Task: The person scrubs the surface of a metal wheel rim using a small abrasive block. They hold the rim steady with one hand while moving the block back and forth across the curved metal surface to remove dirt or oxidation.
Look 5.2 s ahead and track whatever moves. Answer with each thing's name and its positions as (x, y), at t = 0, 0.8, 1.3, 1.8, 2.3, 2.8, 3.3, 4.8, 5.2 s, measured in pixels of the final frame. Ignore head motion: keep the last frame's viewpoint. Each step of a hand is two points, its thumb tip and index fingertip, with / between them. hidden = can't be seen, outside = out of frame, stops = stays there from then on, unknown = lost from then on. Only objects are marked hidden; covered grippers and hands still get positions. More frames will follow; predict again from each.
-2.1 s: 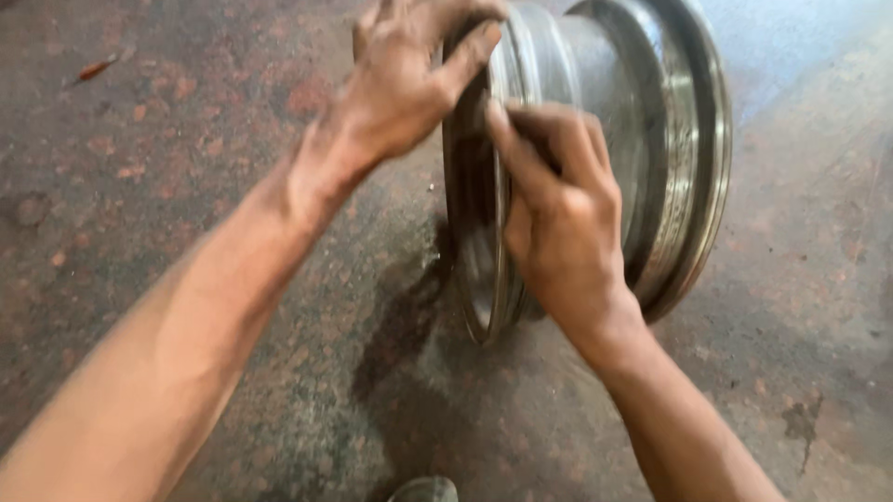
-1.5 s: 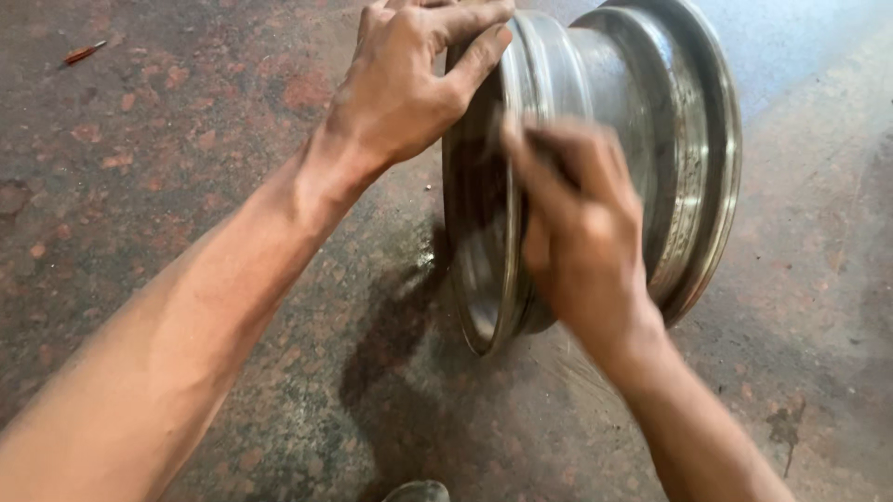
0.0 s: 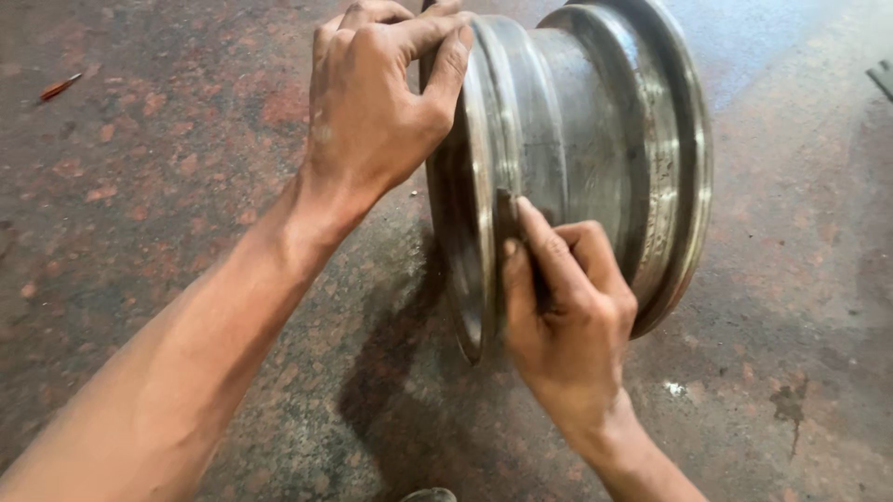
metal wheel rim: (569, 170) (565, 163) (562, 143) (563, 143) (567, 147) (565, 137) (561, 148) (562, 159) (565, 170)
small dark abrasive block: (508, 209) (507, 201) (506, 177) (513, 154) (506, 94) (500, 36) hidden hidden (491, 48)
left hand: (470, 37)/(465, 22) (438, 30)/(441, 77) (440, 11)/(441, 48) (436, 10)/(445, 19) (443, 24)/(452, 25) (456, 9)/(447, 12) (449, 16)/(458, 30) (449, 43)/outside (461, 55)/(452, 2)
right hand: (521, 236)/(527, 195) (503, 201)/(525, 226) (502, 172)/(528, 194) (506, 140)/(528, 164) (502, 93)/(522, 117) (502, 45)/(522, 55) (486, 17)/(511, 35) (486, 45)/(512, 57) (494, 73)/(515, 93)

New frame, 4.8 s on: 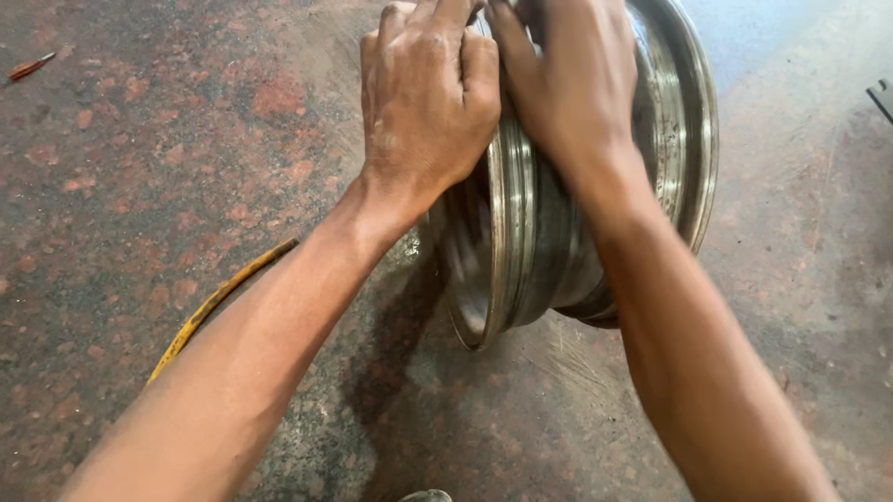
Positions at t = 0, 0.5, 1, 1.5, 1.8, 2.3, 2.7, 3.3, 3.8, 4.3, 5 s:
metal wheel rim: (575, 156) (578, 168) (572, 166) (568, 172) (576, 170) (572, 174) (576, 176) (582, 181) (580, 176) (574, 167) (566, 155)
small dark abrasive block: hidden (512, 43) (518, 90) (523, 190) (508, 29) (515, 85) (512, 37) (536, 170) (528, 178) (537, 123) (532, 196)
left hand: (472, 35)/outside (484, 48)/outside (469, 27)/(470, 27) (470, 36)/(469, 13) (480, 23)/(475, 20) (474, 37)/outside (479, 32)/(482, 17) (458, 46)/(467, 14) (451, 32)/(449, 57) unknown
right hand: (507, 40)/(530, 53) (513, 69)/(532, 89) (514, 92)/(535, 115) (516, 158)/(525, 173) (523, 77)/(540, 95) (524, 112)/(541, 136) (511, 58)/(528, 34) (517, 229)/(542, 157) (507, 238)/(527, 166) (512, 197)/(539, 130) (504, 246)/(525, 189)

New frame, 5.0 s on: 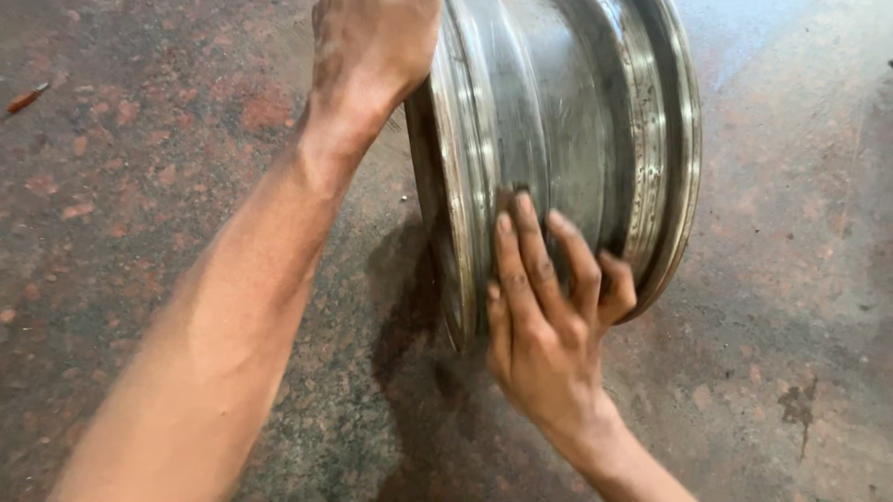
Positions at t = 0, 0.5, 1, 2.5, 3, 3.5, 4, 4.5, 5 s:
metal wheel rim: (555, 148) (567, 143) (563, 157) (559, 197) (564, 207) (576, 214) (571, 216) (571, 228) (570, 219)
small dark abrasive block: (512, 197) (511, 177) (476, 84) hidden (487, 193) (482, 158) (470, 111) (461, 71) (477, 108)
left hand: outside/(415, 18) outside/(415, 17) outside (418, 21)/outside (434, 63)/(426, 22) (447, 111)/(424, 27) (442, 101)/(434, 39) (441, 109)/(439, 59) (441, 86)/(431, 28)
right hand: (486, 250)/(504, 190) (484, 255)/(492, 189) (488, 169)/(468, 104) (439, 208)/(473, 113) (427, 314)/(493, 195) (454, 278)/(491, 173) (459, 194)/(481, 107) (446, 103)/(459, 97) (453, 183)/(480, 120)

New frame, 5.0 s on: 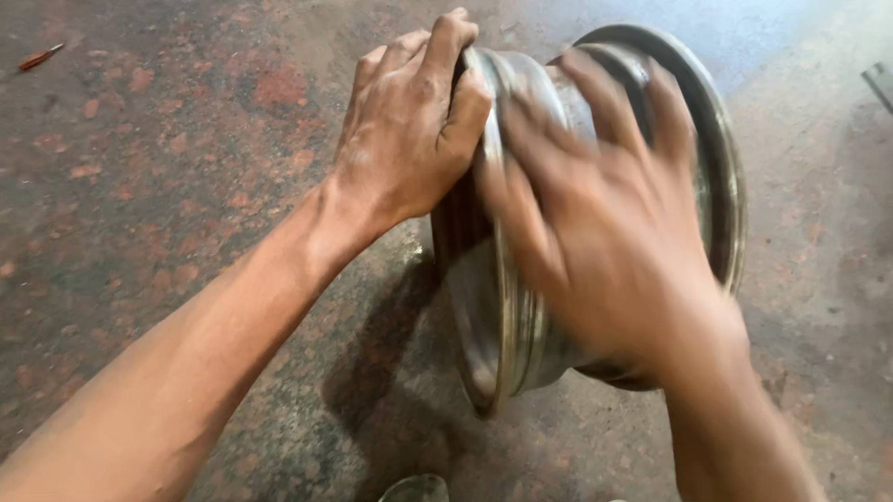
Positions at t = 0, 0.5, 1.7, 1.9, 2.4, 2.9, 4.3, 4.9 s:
metal wheel rim: (589, 215) (591, 219) (591, 193) (590, 192) (598, 173) hidden (574, 148) (579, 157)
small dark abrasive block: (513, 100) (533, 144) hidden hidden hidden hidden (530, 190) hidden
left hand: (475, 76)/(467, 17) (475, 87)/(470, 40) (501, 36)/(484, 4) (494, 34)/(488, 54) (503, 40)/(501, 43) unknown
right hand: (492, 171)/(511, 113) (469, 265)/(523, 157) (488, 204)/(531, 118) (483, 169)/(529, 100) (470, 105)/(510, 47) (486, 158)/(519, 78) (474, 259)/(524, 177) (474, 112)/(509, 54)

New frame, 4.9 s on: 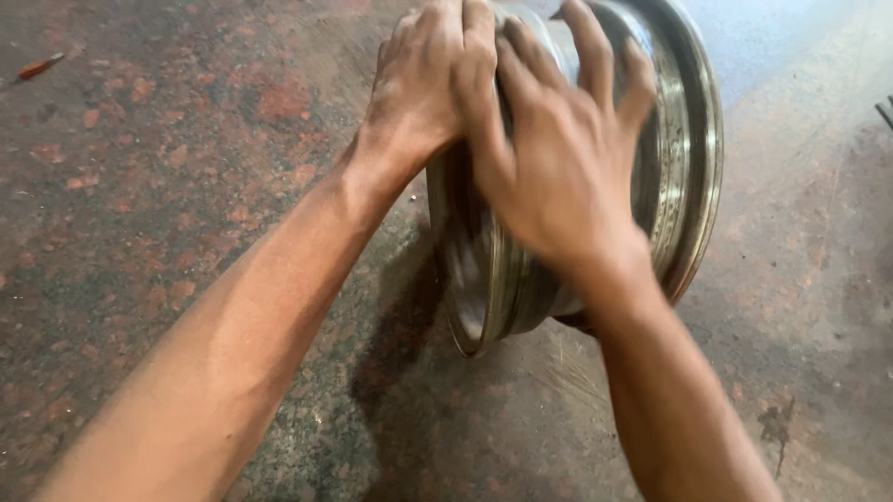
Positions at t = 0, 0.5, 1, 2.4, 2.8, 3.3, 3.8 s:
metal wheel rim: (575, 167) (584, 167) (581, 170) (575, 149) (574, 163) (578, 166) (580, 169)
small dark abrasive block: hidden hidden hidden (526, 176) (526, 187) (525, 129) (525, 149)
left hand: (486, 1)/(478, 3) (495, 22)/outside (491, 27)/(486, 4) outside outside (481, 30)/outside (488, 37)/outside
right hand: (466, 119)/(504, 62) (471, 96)/(512, 44) (448, 183)/(527, 119) (474, 248)/(523, 162) (470, 266)/(518, 182) (477, 214)/(519, 137) (525, 200)/(529, 177)

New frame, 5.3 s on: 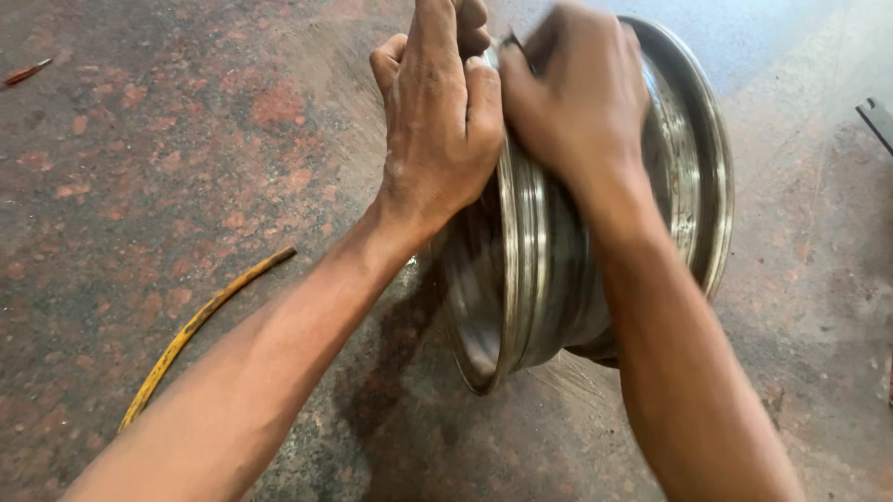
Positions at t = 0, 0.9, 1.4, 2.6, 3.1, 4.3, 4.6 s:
metal wheel rim: (583, 198) (586, 211) (593, 221) (601, 243) (602, 225) (601, 239) (603, 242)
small dark abrasive block: (508, 42) (504, 38) (505, 49) (576, 367) (496, 389) (551, 204) (508, 59)
left hand: (477, 62)/outside (482, 125)/(479, 58) (488, 161)/(493, 103) (474, 55)/(456, 87) (501, 49)/(512, 118) (478, 50)/(452, 33) (488, 63)/(463, 38)
right hand: (516, 62)/(549, 80) (507, 51)/(539, 63) (511, 72)/(540, 87) (565, 361)/(596, 362) (493, 395)/(518, 400) (552, 184)/(580, 214) (511, 75)/(536, 74)

